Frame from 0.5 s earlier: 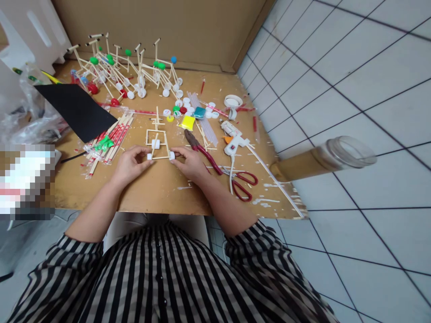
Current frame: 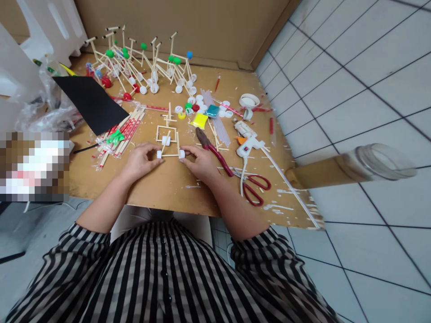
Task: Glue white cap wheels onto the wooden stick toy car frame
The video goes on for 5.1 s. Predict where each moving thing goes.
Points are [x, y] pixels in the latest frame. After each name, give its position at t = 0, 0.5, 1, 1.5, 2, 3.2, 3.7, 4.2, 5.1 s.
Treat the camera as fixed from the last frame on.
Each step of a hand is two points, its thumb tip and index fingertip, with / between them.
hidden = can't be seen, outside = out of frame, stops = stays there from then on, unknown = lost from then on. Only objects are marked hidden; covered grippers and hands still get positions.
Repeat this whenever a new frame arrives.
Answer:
square stick frame with handlebar and one white wheel: [167, 130] [167, 130] [167, 130] [167, 130] [167, 130] [166, 131] [169, 128] [166, 116] [165, 117]
left hand: [162, 160]/[162, 152] [163, 161]/[162, 153] [163, 161]/[162, 153] [165, 161]/[162, 153] [149, 136]/[146, 139] [162, 131]/[156, 126] [164, 126]/[159, 120] [160, 120]/[160, 111] [164, 113]/[160, 115]

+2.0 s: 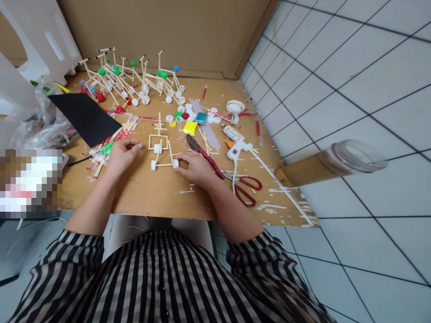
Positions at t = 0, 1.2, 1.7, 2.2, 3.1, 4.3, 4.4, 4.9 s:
square stick frame with handlebar and one white wheel: [159, 138] [158, 139] [160, 136] [156, 125] [155, 126] [161, 130] stops
left hand: [141, 145]/[138, 147] [154, 139]/[148, 134] [155, 134]/[150, 129] [151, 129]/[150, 121] [154, 122]/[151, 124] [161, 128]/[161, 127] stops

